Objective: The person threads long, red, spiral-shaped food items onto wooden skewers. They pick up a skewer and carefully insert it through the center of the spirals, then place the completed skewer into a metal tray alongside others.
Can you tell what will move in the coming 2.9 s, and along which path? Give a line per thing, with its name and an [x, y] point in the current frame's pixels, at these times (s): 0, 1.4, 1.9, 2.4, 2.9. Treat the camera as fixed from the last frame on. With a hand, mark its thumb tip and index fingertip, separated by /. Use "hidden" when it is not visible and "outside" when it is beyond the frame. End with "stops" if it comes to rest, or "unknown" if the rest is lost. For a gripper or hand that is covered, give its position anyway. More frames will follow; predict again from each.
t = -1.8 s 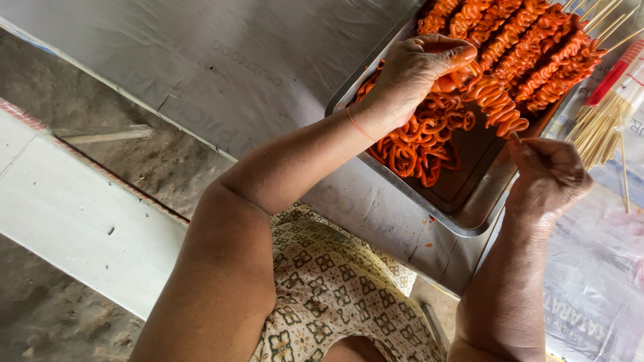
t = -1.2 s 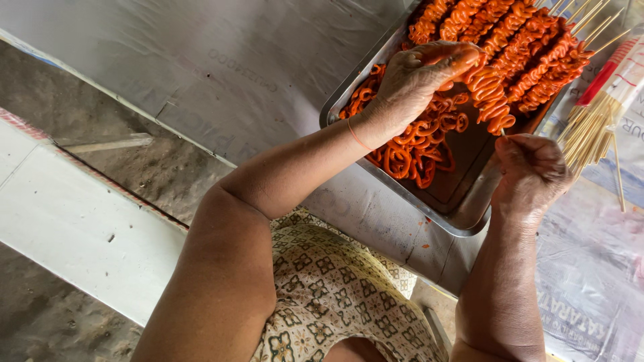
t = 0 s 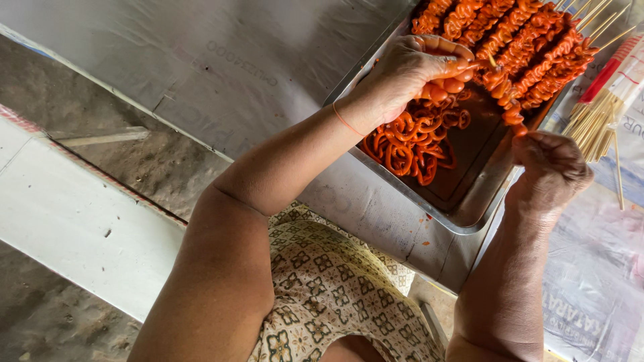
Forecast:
wooden skewer threaded with red spirals: [504, 96] [492, 101] [478, 90] [483, 77] [487, 77]
left hand: [463, 56]/[469, 56] [473, 76]/[477, 66] [483, 98]/[486, 91] [495, 100]/[496, 99] [489, 96]/[493, 88]
right hand: [525, 141]/[530, 139] [507, 143]/[519, 142] [492, 141]/[485, 142] [490, 138]/[488, 135] [488, 143]/[484, 141]

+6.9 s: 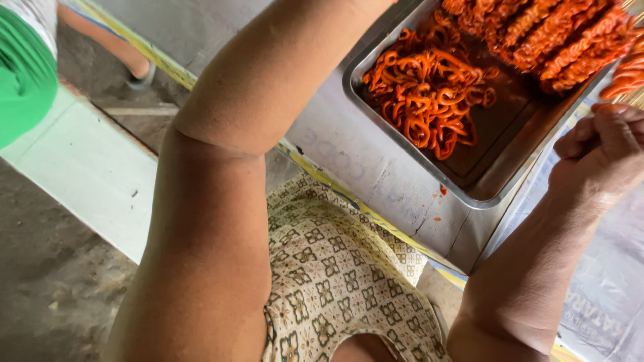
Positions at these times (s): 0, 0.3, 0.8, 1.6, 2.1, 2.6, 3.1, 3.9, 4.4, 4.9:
wooden skewer threaded with red spirals: [628, 75] [597, 50] [591, 65] [536, 66] [503, 79] [501, 79] [510, 73] [514, 76] [520, 76] [520, 77]
long red spiral food strand: hidden hidden [474, 41] [462, 37] [455, 44] [459, 50] [479, 58] [486, 33] [473, 50] [485, 61]
right hand: [603, 113]/[612, 110] [572, 114]/[581, 116] [570, 116]/[581, 114] [537, 117]/[540, 114] [519, 124]/[516, 123] [517, 123]/[514, 123] [520, 122]/[521, 120] [538, 128]/[535, 126] stops

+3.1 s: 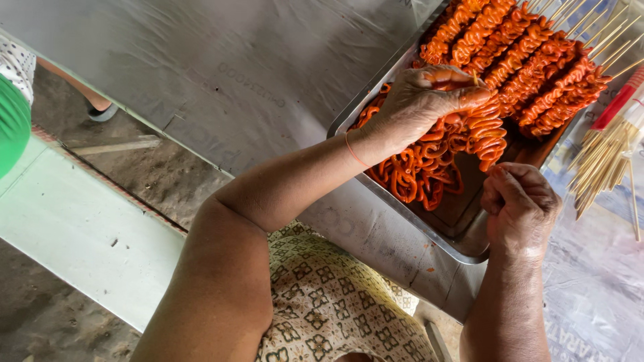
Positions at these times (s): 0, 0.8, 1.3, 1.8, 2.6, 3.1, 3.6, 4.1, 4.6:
long red spiral food strand: [455, 116] [459, 95] [448, 111] [461, 120] [438, 111] [441, 111] [450, 124] [470, 100] [450, 109]
left hand: [479, 97]/[483, 87] [468, 89]/[474, 73] [466, 86]/[478, 78] [475, 112]/[483, 105] [453, 91]/[465, 86] [460, 87]/[468, 79] [479, 101]/[483, 97] [480, 106]/[487, 100] [464, 91]/[474, 89]
right hand: [501, 171]/[502, 170] [520, 176]/[517, 174] [521, 174]/[516, 175] [520, 172]/[518, 175] [525, 179]/[533, 177] [523, 179]/[529, 177] [511, 174]/[516, 176] [516, 173]/[523, 179] [528, 170]/[528, 173]

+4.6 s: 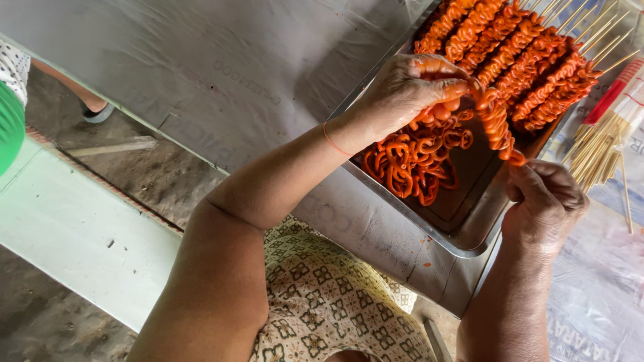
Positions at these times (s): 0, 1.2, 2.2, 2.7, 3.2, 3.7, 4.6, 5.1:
wooden skewer threaded with red spirals: [494, 123] [483, 121] [484, 119] [474, 113] [477, 113] [473, 116] [482, 124] [479, 126]
long red spiral food strand: [448, 107] [444, 105] [467, 87] [463, 72] [467, 71] [459, 73] [465, 78] [458, 103]
left hand: [462, 88]/[471, 87] [461, 80]/[466, 83] [480, 118]/[490, 100] [478, 109]/[489, 94] [491, 140]/[501, 131] [479, 125]/[489, 113] [475, 90]/[467, 90] [472, 80]/[481, 88]
right hand: [524, 167]/[525, 170] [514, 166]/[516, 171] [504, 166]/[508, 169] [488, 167]/[488, 166] [490, 168]/[493, 167] [490, 168]/[491, 166] [498, 171]/[495, 168] [498, 175]/[495, 169]

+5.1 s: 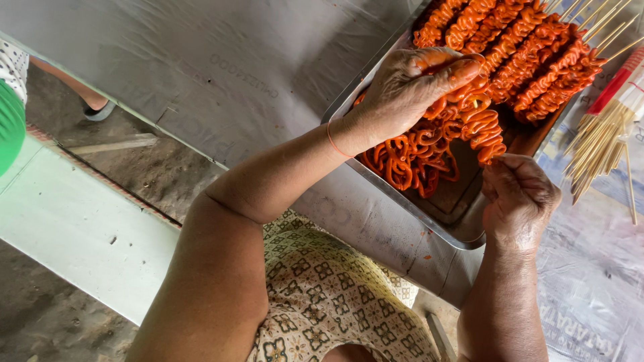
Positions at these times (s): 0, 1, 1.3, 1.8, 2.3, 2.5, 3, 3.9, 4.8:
wooden skewer threaded with red spirals: [477, 116] [470, 118] [475, 118] [490, 113] [485, 114] [485, 112] [483, 109] [494, 108] [490, 112]
long red spiral food strand: [455, 93] [457, 90] [457, 85] [469, 84] [442, 86] [445, 81] [447, 89] [463, 92] [455, 84]
left hand: [469, 68]/[478, 76] [474, 113]/[469, 103] [475, 108]/[464, 110] [459, 93]/[465, 80] [446, 63]/[457, 62] [445, 68]/[455, 61] [454, 71]/[461, 65] [462, 91]/[468, 83] [449, 65]/[460, 56]
right hand: [497, 165]/[494, 159] [496, 161]/[492, 161] [500, 161]/[498, 163] [519, 161]/[513, 167] [523, 163]/[523, 160] [523, 167]/[522, 159] [514, 157]/[516, 155] [518, 154]/[521, 155] [521, 161]/[525, 163]

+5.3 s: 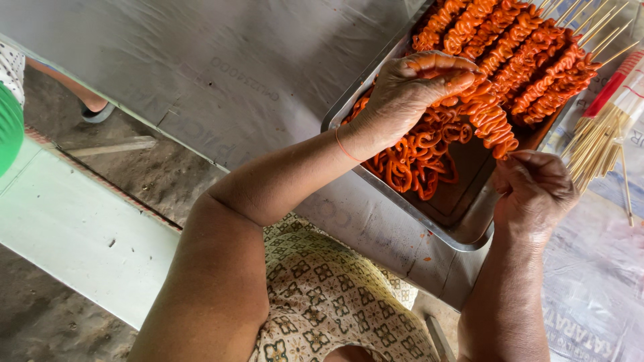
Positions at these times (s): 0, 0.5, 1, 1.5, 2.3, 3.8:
wooden skewer threaded with red spirals: [487, 116] [493, 113] [495, 113] [497, 112] [482, 110] [475, 104]
long red spiral food strand: [465, 88] [471, 87] [467, 87] [471, 86] [465, 82] [455, 69]
left hand: [461, 77]/[470, 69] [464, 85]/[476, 67] [456, 65]/[465, 63] [461, 73]/[467, 66] [473, 95]/[475, 81] [471, 88]/[476, 75]
right hand: [509, 160]/[516, 161] [517, 158]/[516, 155] [534, 166]/[536, 160] [531, 162]/[535, 161] [510, 156]/[509, 158] [512, 159]/[511, 162]

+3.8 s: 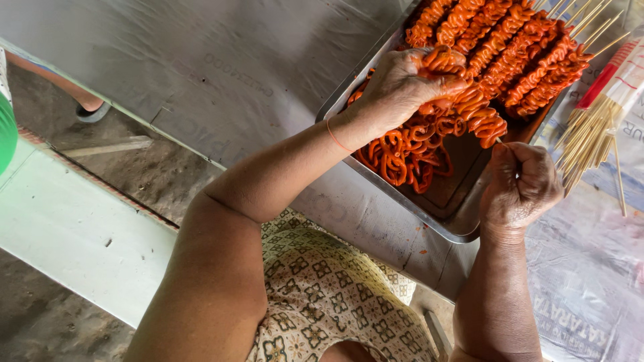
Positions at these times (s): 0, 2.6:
wooden skewer threaded with red spirals: [466, 99] [458, 39]
left hand: [461, 82]/[465, 69] outside
right hand: [504, 153]/[503, 155] [564, 142]/[621, 130]

